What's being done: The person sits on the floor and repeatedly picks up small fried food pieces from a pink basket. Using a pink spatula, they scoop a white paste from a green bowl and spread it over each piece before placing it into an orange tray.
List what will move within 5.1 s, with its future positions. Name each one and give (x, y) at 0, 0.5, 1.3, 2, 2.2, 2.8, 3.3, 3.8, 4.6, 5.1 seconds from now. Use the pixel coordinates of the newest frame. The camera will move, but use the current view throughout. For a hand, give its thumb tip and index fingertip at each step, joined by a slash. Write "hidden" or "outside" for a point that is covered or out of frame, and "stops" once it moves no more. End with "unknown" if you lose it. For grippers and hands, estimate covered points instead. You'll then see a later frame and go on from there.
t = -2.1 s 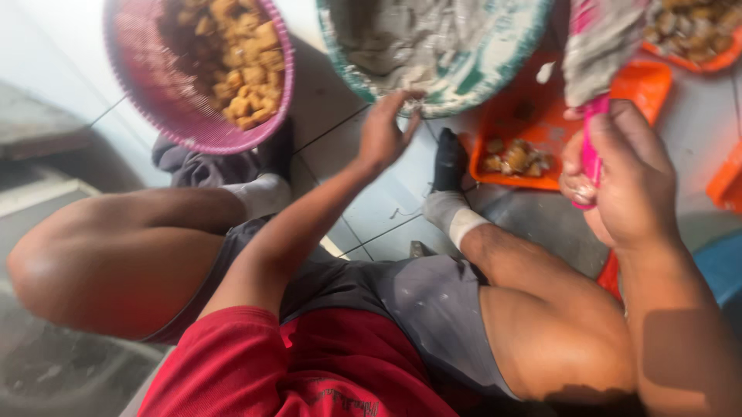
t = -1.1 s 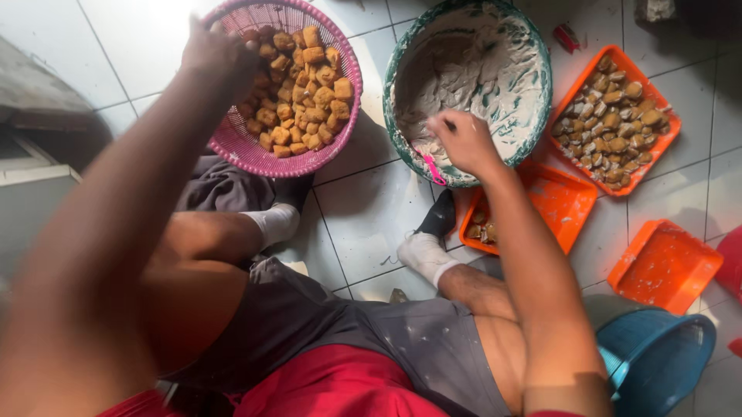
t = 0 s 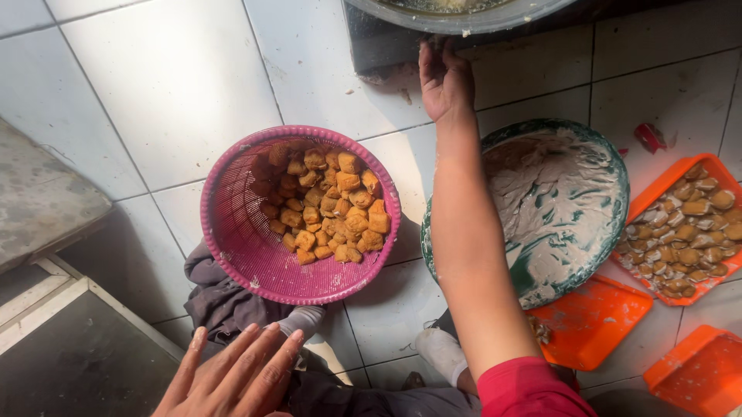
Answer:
black stove knob: (436, 44) (436, 47) (434, 50) (441, 46) (439, 47) (442, 48) (441, 49) (439, 53) (440, 64) (637, 146)
left hand: (294, 410)/(288, 338) outside/(300, 345) outside/(314, 351) outside/(312, 353) outside/(315, 351) (303, 416)/(314, 350) (302, 416)/(313, 350) (300, 409)/(316, 350) (306, 408)/(318, 350) (428, 239)/(434, 223)
right hand: (448, 43)/(438, 42) (445, 41)/(434, 52) (442, 37)/(442, 42) (434, 48)/(450, 53) (444, 45)/(442, 53) (452, 47)/(447, 51) (453, 43)/(445, 54) (449, 38)/(444, 45) (456, 45)/(444, 54) (627, 153)/(651, 121)

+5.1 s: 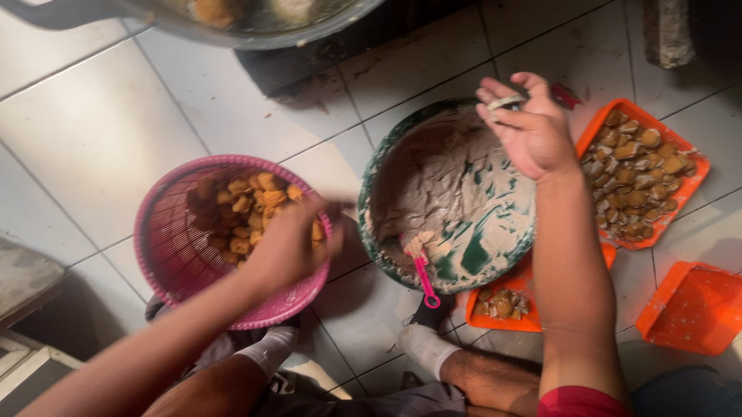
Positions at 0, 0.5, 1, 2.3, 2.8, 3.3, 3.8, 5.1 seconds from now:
black stove knob: (507, 104) (578, 13) outside outside outside outside stops
left hand: (327, 239)/(332, 223) (384, 133)/(313, 122) (395, 129)/(313, 120) (392, 144)/(319, 130) (392, 142)/(320, 130) (394, 133)/(315, 120) (394, 133)/(315, 115) (393, 138)/(320, 127)
right hand: (500, 113)/(514, 78) (580, 26)/outside outside outside outside outside outside outside

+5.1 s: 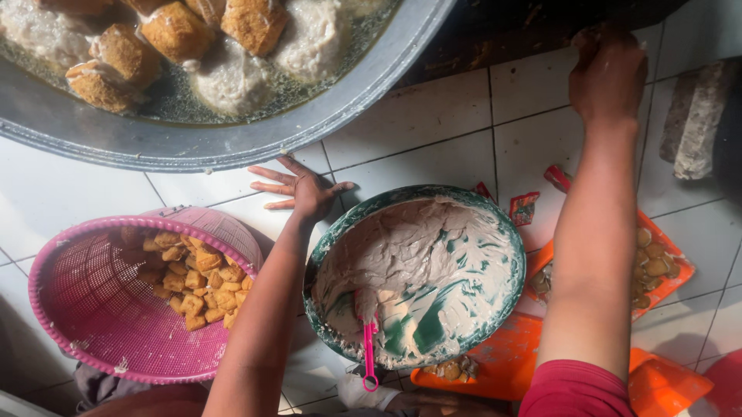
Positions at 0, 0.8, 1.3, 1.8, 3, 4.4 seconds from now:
right hand: (594, 48)/(589, 49) (607, 44)/(596, 44) (605, 39)/(584, 51) (611, 42)/(593, 30) (601, 43)/(583, 55) (589, 44)/(582, 53)

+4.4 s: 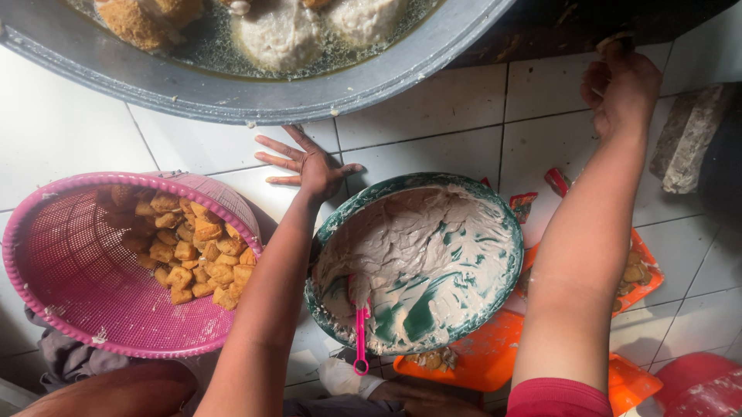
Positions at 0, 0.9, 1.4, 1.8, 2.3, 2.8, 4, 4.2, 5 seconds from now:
pink spatula: (361, 313) (361, 313) (361, 313) (362, 288) (312, 304) outside outside outside outside
fried tofu piece: hidden hidden hidden hidden hidden (333, 401) outside outside outside
left hand: (364, 169)/(280, 128) (363, 165)/(273, 128) (235, 246)/(228, 229) (205, 297)/(193, 282) (205, 299)/(190, 284) (331, 408)/(324, 395) outside outside outside
right hand: (617, 44)/(608, 53) (588, 150)/(589, 150) (352, 373)/(357, 347) (371, 307)/(376, 290) (325, 328)/(324, 316) outside outside outside outside

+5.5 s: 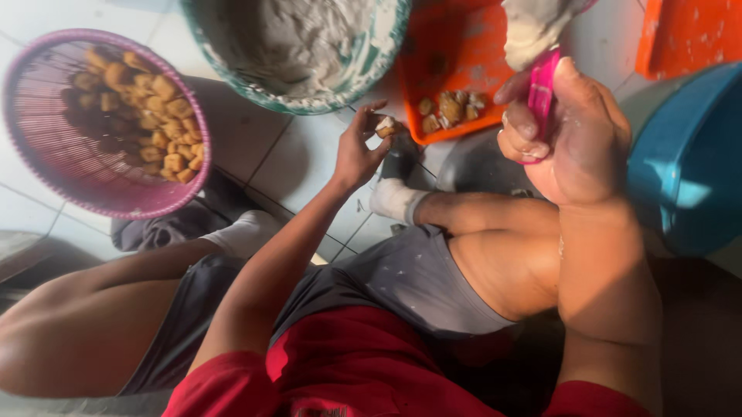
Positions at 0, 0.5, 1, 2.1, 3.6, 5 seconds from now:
pink spatula: (544, 64) (450, 60) (310, 86) (287, 28) (283, 5) (552, 71)
fried tofu piece: hidden hidden hidden (271, 79) (171, 25) (443, 118)
left hand: (394, 138)/(384, 99) (344, 142)/(332, 116) (195, 192)/(159, 184) (298, 118)/(258, 88) (205, 68)/outside (438, 123)/(429, 91)
right hand: (574, 68)/(516, 107) (466, 77)/(443, 95) (324, 87)/(330, 88) (282, 94)/(283, 78) (319, 44)/(333, 22) (579, 70)/(533, 85)

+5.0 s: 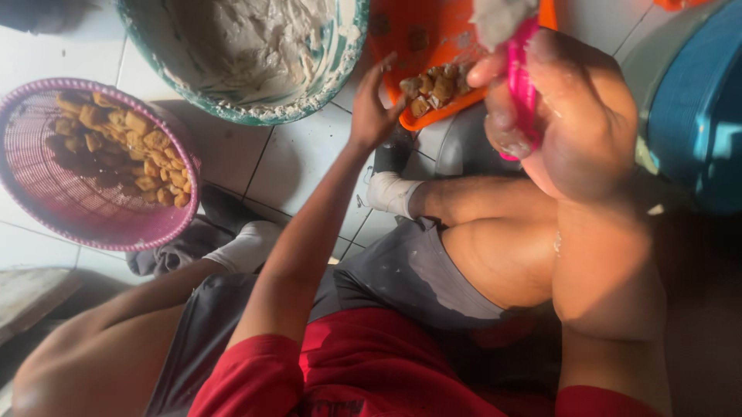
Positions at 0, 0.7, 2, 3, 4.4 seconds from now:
pink spatula: (517, 41) (241, 43) (237, 33) (296, 65) (294, 106)
fried tofu piece: hidden hidden (278, 56) (218, 78) (143, 171)
left hand: (405, 95)/(388, 58) (117, 178)/(100, 178) (247, 55)/(279, 73) (210, 111)/(176, 44) (176, 183)/(94, 160)
right hand: (552, 37)/(496, 60) (267, 44)/(264, 38) (261, 103)/(263, 83) (338, 98)/(323, 90) (341, 132)/(320, 134)

